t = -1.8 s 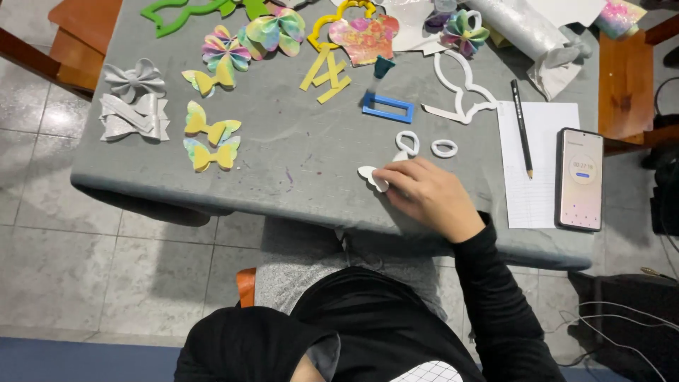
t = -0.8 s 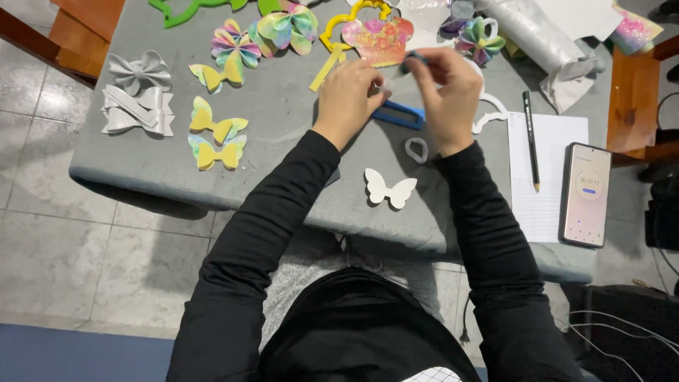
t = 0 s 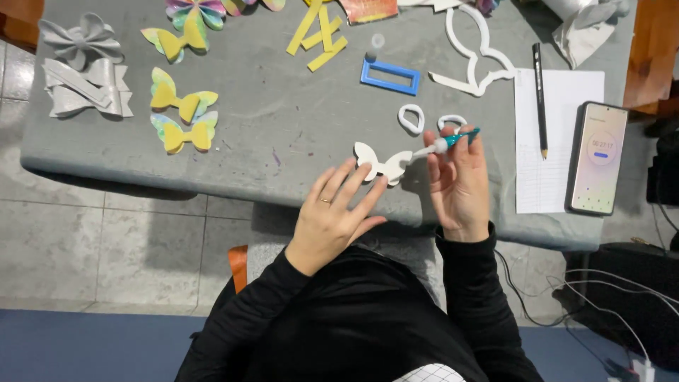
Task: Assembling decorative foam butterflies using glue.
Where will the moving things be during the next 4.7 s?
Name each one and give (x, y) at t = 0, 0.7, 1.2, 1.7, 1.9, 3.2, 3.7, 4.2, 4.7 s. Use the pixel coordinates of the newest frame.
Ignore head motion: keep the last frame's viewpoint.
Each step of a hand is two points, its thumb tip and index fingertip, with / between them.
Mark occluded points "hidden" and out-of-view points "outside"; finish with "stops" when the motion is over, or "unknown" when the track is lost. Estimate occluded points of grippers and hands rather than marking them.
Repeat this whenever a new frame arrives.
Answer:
teal glue tube: (448, 142) (409, 157) (408, 157) (406, 155) (405, 154) (410, 155) (422, 143) (403, 15) (385, 27)
left hand: (388, 216)/(387, 179) (406, 225)/(391, 173) (406, 225)/(391, 174) (406, 225)/(391, 173) (406, 225)/(391, 173) (405, 220)/(397, 173) (407, 222)/(399, 174) stops
right hand: (465, 139)/(461, 129) (408, 152)/(409, 149) (407, 152)/(408, 151) (405, 150)/(406, 151) (404, 152)/(407, 152) (411, 154)/(413, 159) (412, 138)/(419, 136) (409, 13)/(410, 4) (390, 35)/(398, 7)

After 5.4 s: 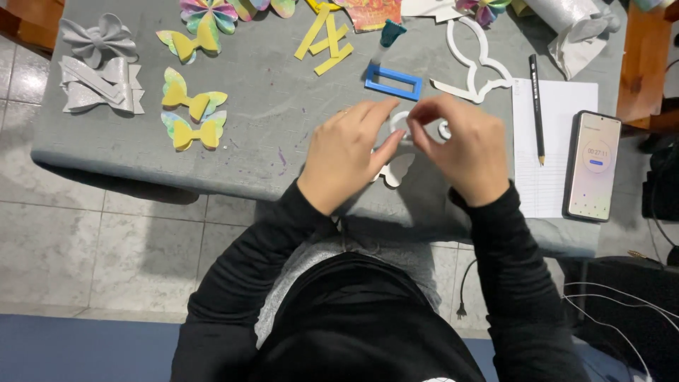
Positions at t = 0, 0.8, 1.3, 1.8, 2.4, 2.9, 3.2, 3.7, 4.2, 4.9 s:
white hair tie: (401, 125) (401, 149) (389, 159) (392, 153) (383, 168) (381, 168) stops
left hand: (399, 135)/(396, 110) (394, 139)/(398, 130) (370, 145)/(378, 136) (378, 158)/(384, 150) (369, 169)/(367, 165) (367, 171)/(364, 165) (370, 163)/(377, 172) (367, 186)/(374, 174) (364, 195)/(374, 170) (360, 205)/(371, 176)
right hand: (410, 119)/(413, 116) (404, 161)/(418, 145) (395, 191)/(417, 173) (391, 164)/(425, 147) (392, 173)/(414, 152) (390, 172)/(402, 151) (389, 174)/(400, 149) (388, 173)/(398, 147) (384, 169)/(395, 147) (381, 168)/(393, 146)

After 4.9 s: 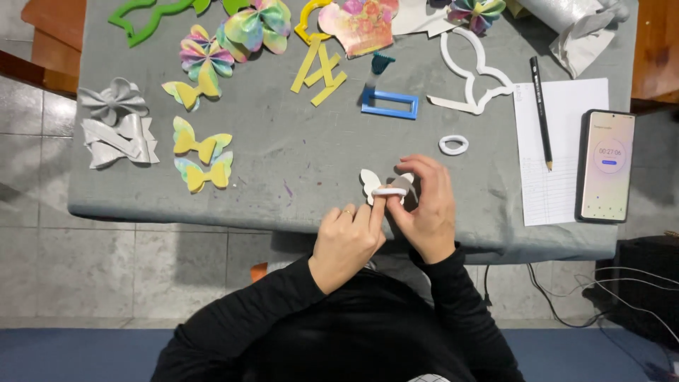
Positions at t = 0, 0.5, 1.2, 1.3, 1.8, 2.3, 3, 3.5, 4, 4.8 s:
right hand: (391, 189)/(401, 169) (391, 188)/(400, 164) (392, 185)/(398, 158) (391, 184)/(395, 157) (391, 186)/(398, 154) (392, 187)/(395, 154) (392, 187)/(391, 154) (393, 187)/(390, 156) (392, 186)/(388, 157) (392, 186)/(386, 162)

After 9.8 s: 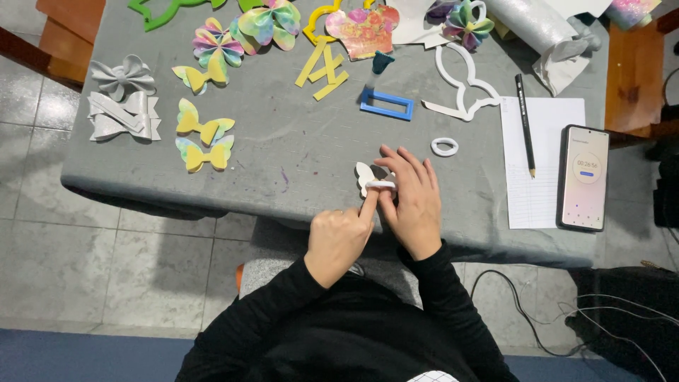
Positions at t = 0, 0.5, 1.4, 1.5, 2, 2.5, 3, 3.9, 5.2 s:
left hand: (361, 215)/(377, 188) (361, 217)/(376, 189) (365, 219)/(377, 189) (365, 219)/(376, 189) (363, 217)/(376, 189) (363, 218)/(376, 188) (365, 219)/(376, 189) (360, 218)/(373, 190) (370, 236)/(367, 198)

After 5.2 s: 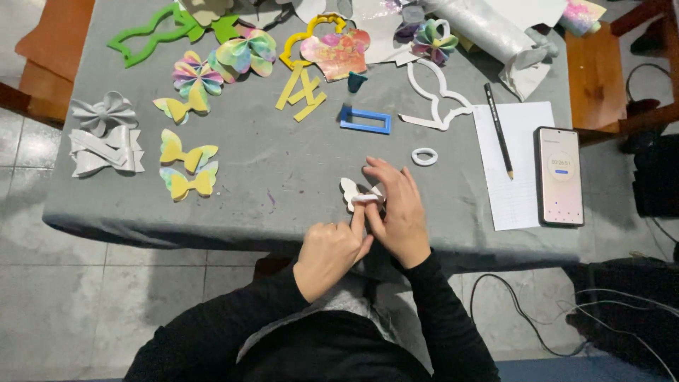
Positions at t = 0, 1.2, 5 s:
white hair tie: (365, 198) (352, 214) (352, 214)
left hand: (367, 240)/(361, 202) (380, 248)/(364, 208) (399, 227)/(377, 219)
right hand: (367, 199)/(366, 168) (674, 207)/(666, 194) unknown

